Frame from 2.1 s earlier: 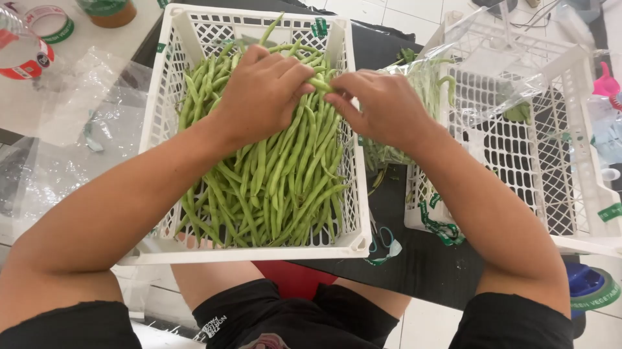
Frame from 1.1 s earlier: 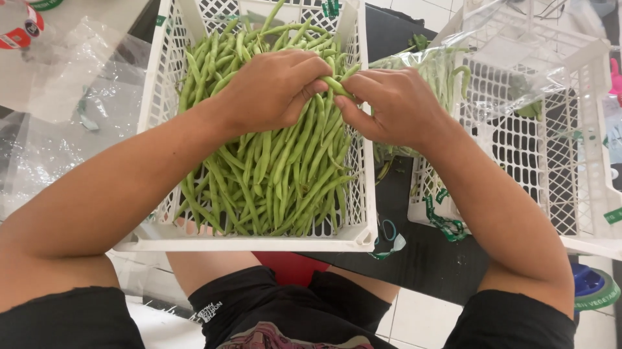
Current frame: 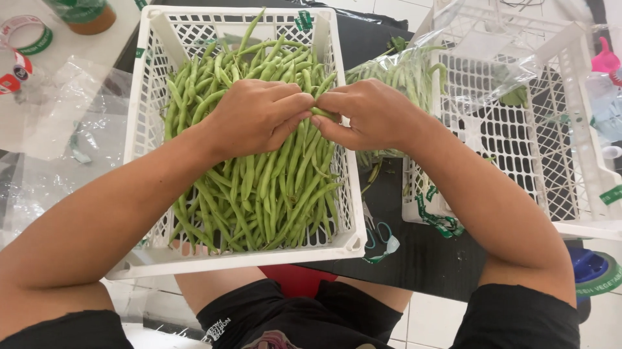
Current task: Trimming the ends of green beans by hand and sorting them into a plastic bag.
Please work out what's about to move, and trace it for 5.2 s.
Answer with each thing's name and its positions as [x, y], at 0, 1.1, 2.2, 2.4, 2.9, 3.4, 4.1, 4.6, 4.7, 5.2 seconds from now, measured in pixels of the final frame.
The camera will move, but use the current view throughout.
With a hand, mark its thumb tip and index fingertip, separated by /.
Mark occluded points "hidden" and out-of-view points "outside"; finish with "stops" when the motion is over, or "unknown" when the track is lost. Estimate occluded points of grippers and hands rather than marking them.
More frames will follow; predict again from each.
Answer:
green bean: [323, 113] [313, 97] [312, 96] [313, 101] [306, 94] [309, 92] [310, 92] [303, 84] [302, 85] [308, 94]
left hand: [307, 115]/[308, 110] [302, 101]/[302, 91] [299, 95]/[295, 90] [296, 95]/[296, 91] [291, 91]/[286, 85] [288, 88]/[285, 85] [284, 88]/[289, 90] [277, 73]/[277, 74] [274, 72]/[278, 75] [296, 100]/[293, 88]
right hand: [316, 121]/[332, 123] [325, 104]/[336, 115] [323, 103]/[327, 107] [319, 108]/[325, 110] [318, 103]/[324, 107] [322, 99]/[329, 106] [325, 102]/[328, 105] [321, 98]/[338, 99] [321, 98]/[337, 100] [317, 102]/[333, 112]

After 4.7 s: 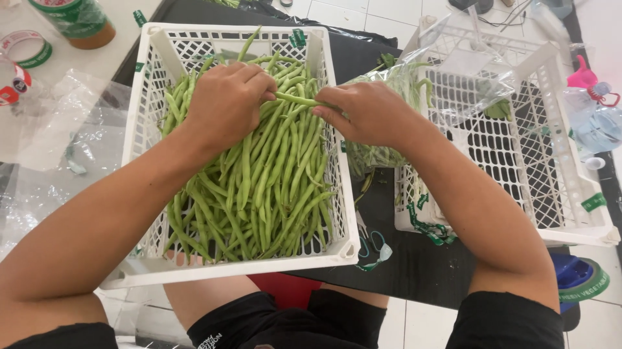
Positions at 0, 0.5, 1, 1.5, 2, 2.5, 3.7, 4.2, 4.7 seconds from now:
green bean: [297, 100] [303, 108] [304, 108] [308, 117] [307, 117] [308, 118] hidden hidden hidden
clear plastic bag of beans: [391, 103] [391, 103] [391, 103] [391, 103] [391, 103] [391, 103] [383, 114] [381, 114] [389, 101]
left hand: [271, 88]/[275, 90] [292, 114]/[289, 102] [291, 108]/[291, 104] [291, 112]/[298, 113] [296, 114]/[298, 115] [300, 121]/[301, 116] [280, 104]/[300, 100] [273, 110]/[293, 112] [290, 106]/[301, 81]
right hand: [316, 112]/[331, 114] [312, 116]/[327, 125] [310, 125]/[345, 123] [308, 134]/[341, 131] [306, 133]/[340, 131] [307, 127]/[331, 130] [430, 85]/[425, 75] [424, 84]/[421, 91] [428, 9]/[414, 7]

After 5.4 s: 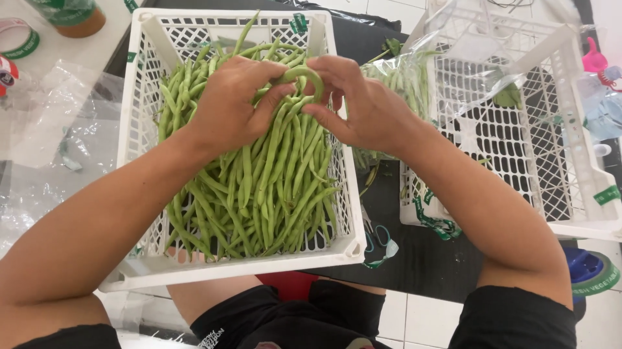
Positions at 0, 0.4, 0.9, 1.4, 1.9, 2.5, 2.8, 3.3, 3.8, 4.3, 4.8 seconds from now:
curved green bean: [304, 72] [302, 65] [301, 69] [299, 73] [297, 81] [308, 114] [312, 117] [313, 127] [312, 119] [312, 119] [308, 124]
left hand: [290, 87]/[293, 85] [288, 91]/[285, 84] [291, 90]/[297, 61] [284, 89]/[293, 83] [291, 91]/[298, 87] [296, 112]/[307, 105] [305, 125]/[308, 114] [310, 127]/[301, 127] [306, 122]/[303, 115] [303, 121]/[303, 116] [288, 112]/[303, 112]
right hand: [307, 111]/[315, 62] [320, 87]/[317, 74] [324, 98]/[336, 109] [324, 104]/[328, 102] [313, 104]/[305, 106] [317, 119]/[321, 127] [315, 120]/[312, 125] [313, 135]/[308, 133] [316, 127]/[314, 125] [316, 124]/[314, 123] [318, 127]/[322, 130]

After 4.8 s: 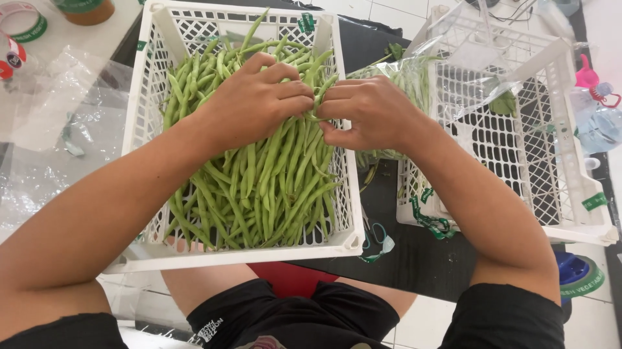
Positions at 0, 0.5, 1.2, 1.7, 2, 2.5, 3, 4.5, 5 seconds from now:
curved green bean: [315, 118] [313, 112] [304, 107] [309, 91] [309, 95] [306, 97] [312, 107] [310, 103] [309, 101]
left hand: [295, 106]/[310, 106] [310, 106]/[305, 109] [301, 95]/[307, 96] [304, 91]/[297, 89] [307, 85]/[296, 87] [286, 88]/[299, 80] [299, 101]/[304, 88] [292, 91]/[292, 93] [289, 92]/[289, 93]
right hand: [325, 121]/[328, 124] [317, 120]/[324, 113] [312, 119]/[313, 112] [312, 105]/[317, 100] [312, 98]/[317, 94] [315, 103]/[311, 95] [322, 116]/[320, 109] [324, 112]/[329, 107] [324, 109]/[330, 104]

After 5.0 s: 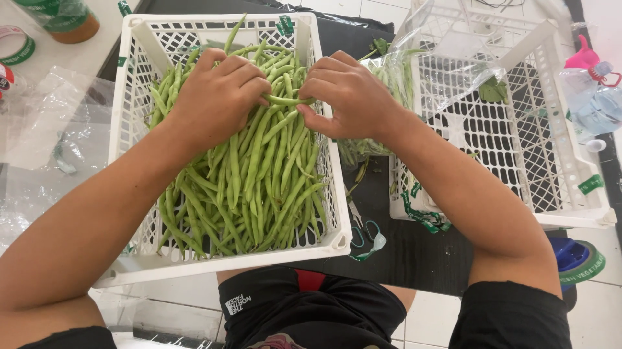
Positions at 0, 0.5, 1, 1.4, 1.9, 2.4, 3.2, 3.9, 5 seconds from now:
curved green bean: [285, 101] [284, 101] [284, 98] [276, 94] [277, 90] [277, 99] [279, 93] [284, 93] [284, 99]
left hand: [265, 93]/[266, 94] [257, 97]/[269, 96] [243, 90]/[265, 94] [254, 99]/[255, 93] [243, 93]/[260, 85] [239, 91]/[261, 94] [240, 81]/[249, 85] [244, 92]/[265, 80] [269, 96]/[281, 107]
right hand: [299, 108]/[304, 102] [298, 106]/[302, 102] [300, 103]/[306, 98] [294, 96]/[296, 91] [297, 94]/[301, 89] [294, 102]/[298, 93] [303, 101]/[313, 90] [325, 73]/[320, 81] [300, 86]/[312, 73]

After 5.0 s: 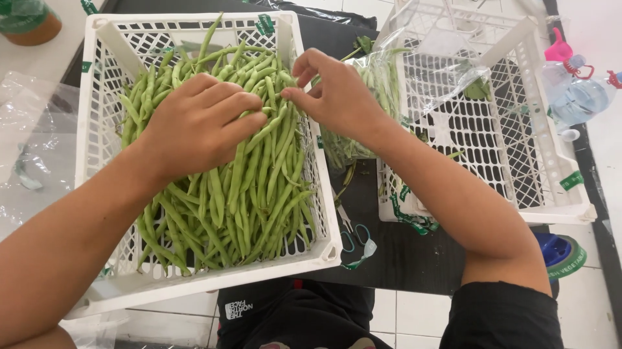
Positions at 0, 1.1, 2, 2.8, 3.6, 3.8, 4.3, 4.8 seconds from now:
green bean: hidden hidden hidden hidden [285, 80] [286, 99] [288, 92] [293, 97]
clear plastic bag of beans: [369, 98] [360, 106] [354, 107] [355, 104] [365, 100] stops
left hand: [249, 107]/[262, 119] [263, 125]/[263, 85] [206, 45]/outside [169, 51]/[137, 62] [268, 93]/[269, 86] [271, 106]/[262, 125] [274, 92]/[267, 96] [277, 94]/[269, 97]
right hand: [282, 94]/[294, 80] [434, 70]/[438, 91] [393, 76]/[374, 58] [397, 52]/[383, 56] [303, 75]/[319, 73] [298, 105]/[304, 106] [301, 100]/[303, 108] [300, 103]/[315, 114]

